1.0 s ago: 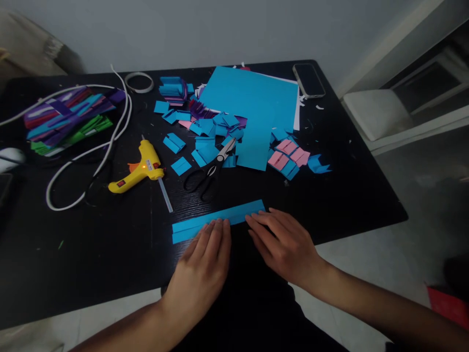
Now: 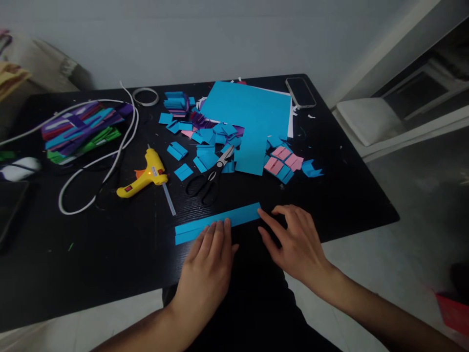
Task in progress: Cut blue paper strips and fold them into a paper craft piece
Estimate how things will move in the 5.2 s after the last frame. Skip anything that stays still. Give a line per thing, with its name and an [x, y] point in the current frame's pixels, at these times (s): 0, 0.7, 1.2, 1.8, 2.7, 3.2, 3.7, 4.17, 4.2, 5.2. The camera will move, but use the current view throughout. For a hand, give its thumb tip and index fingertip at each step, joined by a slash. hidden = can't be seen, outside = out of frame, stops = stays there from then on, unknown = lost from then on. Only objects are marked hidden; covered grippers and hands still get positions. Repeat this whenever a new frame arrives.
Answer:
long folded blue paper strip: [218, 221] [220, 222] [220, 222] [220, 223] [221, 222] [219, 223] [220, 223] [210, 216] [214, 210] [213, 224]
left hand: [230, 243]/[230, 222] [215, 248]/[214, 226] [198, 255]/[200, 233] [209, 255]/[200, 229] [198, 259]/[191, 233] [198, 257]/[188, 232] [195, 255]/[189, 232] [154, 217]/[160, 203] [153, 213]/[161, 197] [207, 172]/[213, 184]
right hand: [264, 226]/[259, 210] [240, 235]/[228, 222] [227, 231]/[216, 226] [245, 233]/[243, 217] [199, 254]/[194, 239] [239, 232]/[231, 223] [239, 226]/[236, 220] [228, 219]/[221, 222] [228, 212]/[223, 216] [211, 177]/[214, 177]

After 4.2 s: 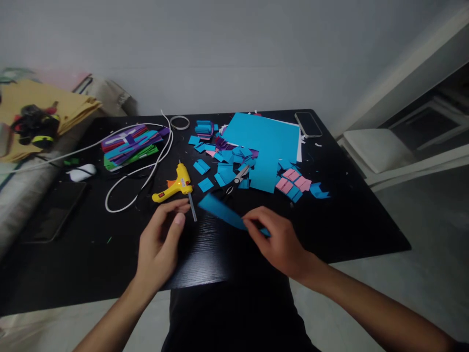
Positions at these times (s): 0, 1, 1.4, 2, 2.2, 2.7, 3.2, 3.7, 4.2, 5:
long folded blue paper strip: [233, 218] [232, 230] [221, 234] [211, 234] [210, 231] [209, 230] [210, 233] [209, 234] [208, 232] [206, 232]
left hand: [187, 214]/[191, 203] [230, 186]/[233, 196] [237, 193]/[231, 199] [238, 200]/[230, 206] [234, 197]/[231, 205] [234, 200]/[228, 206] [233, 195]/[230, 203] stops
right hand: [245, 221]/[240, 225] [232, 190]/[233, 191] [232, 194]/[235, 192] [233, 192]/[234, 196] [234, 189]/[234, 194] [234, 190]/[232, 193] [232, 194]/[232, 198] [230, 197]/[232, 203] [230, 202]/[230, 196] [232, 203]/[232, 199]

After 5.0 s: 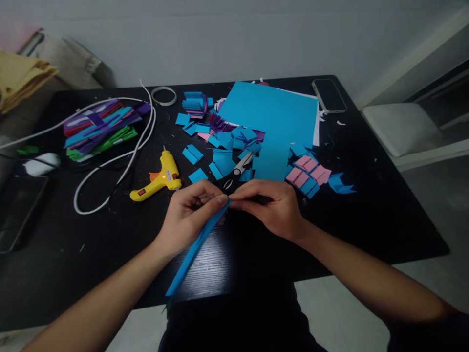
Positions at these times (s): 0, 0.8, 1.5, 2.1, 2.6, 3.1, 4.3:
long folded blue paper strip: [195, 247] [194, 249] [195, 249] [203, 239] [209, 225] [216, 219] [228, 190]
left hand: [228, 196]/[224, 205] [230, 194]/[226, 202] [230, 194]/[225, 203] [232, 198]/[229, 205] [230, 200]/[228, 205] [232, 202]/[228, 207] [211, 193]/[211, 189]
right hand: [230, 205]/[230, 200] [230, 203]/[229, 197] [231, 199]/[232, 199] [233, 193]/[238, 193] [238, 184]/[242, 185] [234, 191]/[237, 193] [247, 178]/[245, 172]

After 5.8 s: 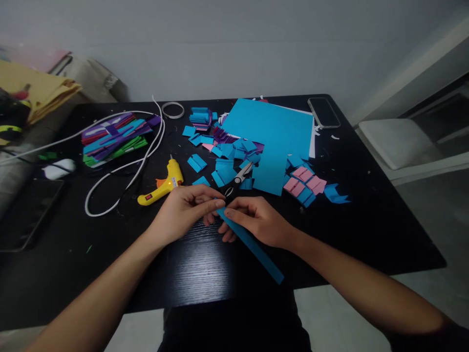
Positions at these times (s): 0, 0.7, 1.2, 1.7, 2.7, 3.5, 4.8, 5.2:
long folded blue paper strip: [249, 242] [246, 241] [247, 250] [249, 251] [248, 250] [249, 229] [227, 223] [225, 242]
left hand: [225, 203]/[225, 201] [230, 205]/[222, 212] [233, 209]/[226, 217] [235, 210]/[228, 219] [236, 213]/[224, 222] [226, 201]/[215, 210] [214, 216]/[212, 221] [213, 237]/[213, 243]
right hand: [222, 211]/[221, 219] [225, 206]/[225, 214] [228, 202]/[230, 205] [228, 204]/[230, 204] [234, 196]/[233, 210] [226, 206]/[227, 209] [225, 229]/[229, 231] [232, 244]/[226, 236]

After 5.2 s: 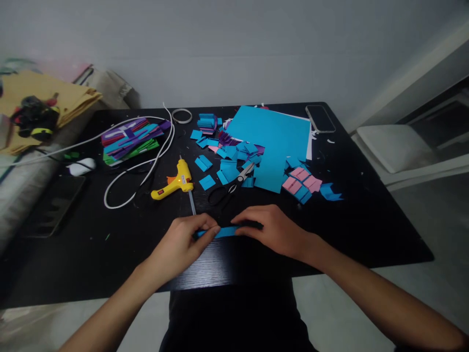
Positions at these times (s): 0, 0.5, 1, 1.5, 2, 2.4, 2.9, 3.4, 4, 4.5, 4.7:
long folded blue paper strip: [229, 232] [230, 230] [234, 231] stops
left hand: [218, 227]/[218, 234] [220, 233]/[227, 227] [228, 239]/[235, 234] [230, 238]/[232, 239] [236, 237]/[241, 236] [236, 239]/[241, 236] [237, 240]/[242, 235] [235, 239]/[242, 232] [235, 240]/[244, 229] stops
right hand: [235, 234]/[229, 227] [248, 232]/[237, 234] [247, 237]/[236, 239] [248, 234]/[239, 240] [256, 235]/[246, 232] [256, 236]/[246, 236] [255, 238]/[245, 235] [255, 242]/[247, 234] [256, 243]/[246, 229] [263, 241]/[262, 225] [260, 245]/[258, 224]

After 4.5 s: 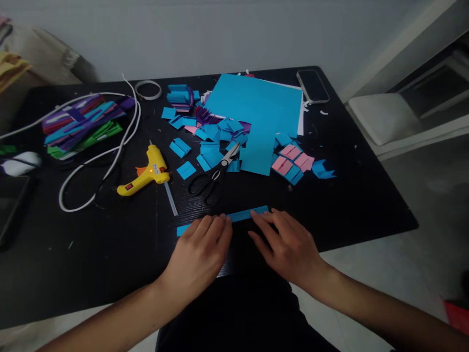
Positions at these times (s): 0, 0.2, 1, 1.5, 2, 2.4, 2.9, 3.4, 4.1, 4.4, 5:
left hand: [219, 232]/[231, 218] [218, 231]/[232, 217] [209, 233]/[222, 216] [187, 240]/[202, 221] [194, 245]/[194, 219] [249, 254]/[241, 226] [253, 251]/[241, 219] [240, 254]/[227, 222] [202, 260]/[188, 229] [199, 259]/[188, 230] [187, 240]/[193, 229]
right hand: [252, 229]/[250, 212] [249, 233]/[246, 212] [245, 235]/[246, 210] [246, 235]/[247, 210] [247, 235]/[247, 211] [248, 235]/[246, 211] [266, 225]/[266, 204] [250, 234]/[245, 217] [228, 256]/[226, 222] [231, 255]/[229, 223] [233, 220]/[222, 213]

